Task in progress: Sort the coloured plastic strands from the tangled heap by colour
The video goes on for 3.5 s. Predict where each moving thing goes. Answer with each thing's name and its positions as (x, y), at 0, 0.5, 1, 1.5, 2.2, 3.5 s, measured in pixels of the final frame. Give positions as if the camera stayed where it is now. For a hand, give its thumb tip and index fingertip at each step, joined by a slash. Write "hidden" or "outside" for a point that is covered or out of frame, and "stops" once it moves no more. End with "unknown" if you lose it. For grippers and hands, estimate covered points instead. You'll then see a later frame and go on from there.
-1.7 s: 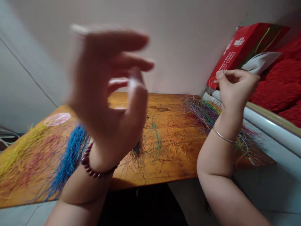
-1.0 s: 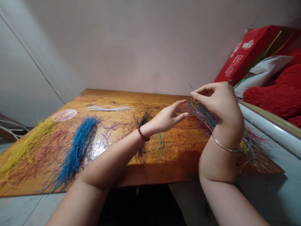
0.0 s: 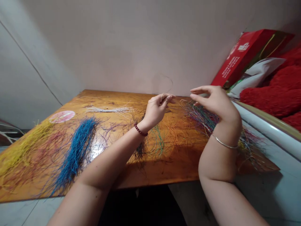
dark brown plastic strand: (171, 83) (169, 80) (169, 79) (161, 70) (153, 58) (176, 86)
yellow plastic strand: (173, 97) (171, 98) (171, 96) (155, 91) (151, 83) (166, 90)
white plastic strand: hidden hidden hidden (151, 89) (141, 72) (168, 82)
left hand: (172, 96)/(175, 98) (170, 94)/(173, 95) (170, 94)/(173, 96) (163, 87)/(166, 89) (155, 74)/(161, 76) (174, 91)/(176, 97)
right hand: (191, 97)/(190, 93) (185, 109)/(184, 110) (179, 112)/(179, 111) (187, 111)/(188, 112) unknown

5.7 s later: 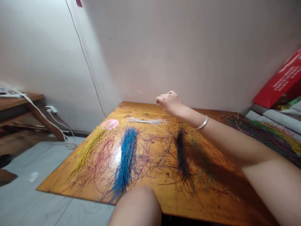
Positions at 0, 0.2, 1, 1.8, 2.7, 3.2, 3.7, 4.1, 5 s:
dark brown plastic strand: hidden hidden (179, 28) (281, 95) (272, 87) (220, 107) hidden hidden (218, 109)
yellow plastic strand: hidden hidden (170, 73) (224, 97) (199, 84) (201, 85) (203, 86) (203, 86) (206, 85)
white plastic strand: (153, 98) (139, 106) hidden hidden hidden hidden hidden hidden hidden
right hand: (161, 103)/(158, 105) (149, 109)/(147, 111) (254, 112)/(227, 119) (285, 98)/(256, 97) (256, 94)/(245, 96) (214, 111)/(211, 112) (212, 110)/(209, 113) (210, 114)/(210, 115) (213, 110)/(212, 113)

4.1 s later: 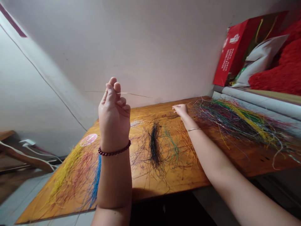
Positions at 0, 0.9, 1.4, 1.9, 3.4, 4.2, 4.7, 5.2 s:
dark brown plastic strand: hidden (176, 99) (176, 106) (174, 111) (166, 115) hidden hidden hidden
yellow plastic strand: (119, 93) (118, 93) (119, 94) (120, 94) (122, 94) (123, 94) (145, 96) (151, 101)
left hand: (110, 85)/(114, 81) (108, 83)/(113, 80) (110, 84)/(115, 80) (111, 84)/(116, 80) (113, 85)/(117, 80) (116, 85)/(121, 81) (150, 91)/(155, 89) (160, 97)/(163, 91)
right hand: (173, 106)/(174, 106) (173, 101)/(174, 104) (175, 108)/(176, 109) (173, 112)/(175, 113) (167, 114)/(167, 115) (167, 111)/(170, 109) (162, 96)/(156, 104) (155, 115)/(155, 113)

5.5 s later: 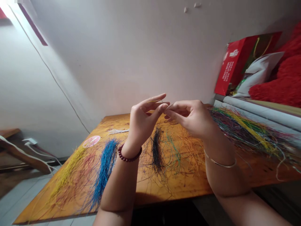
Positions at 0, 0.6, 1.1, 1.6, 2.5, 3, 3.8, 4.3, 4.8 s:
yellow plastic strand: (162, 104) (161, 102) (157, 99) (148, 99) (143, 97) (143, 98) (151, 104) (179, 103) (179, 104)
left hand: (169, 105)/(167, 95) (168, 105)/(167, 106) (161, 99)/(158, 102) (149, 97)/(148, 99) (144, 96)/(142, 97) (143, 95)/(141, 97) (149, 98)/(148, 100) (175, 118)/(172, 122) (175, 119)/(172, 124)
right hand: (164, 114)/(162, 114) (165, 109)/(161, 111) (163, 113)/(161, 120) (159, 122)/(159, 123) (169, 132)/(169, 134) (170, 131)/(170, 133) (174, 102)/(173, 104) (190, 89)/(186, 87) (187, 91)/(183, 88)

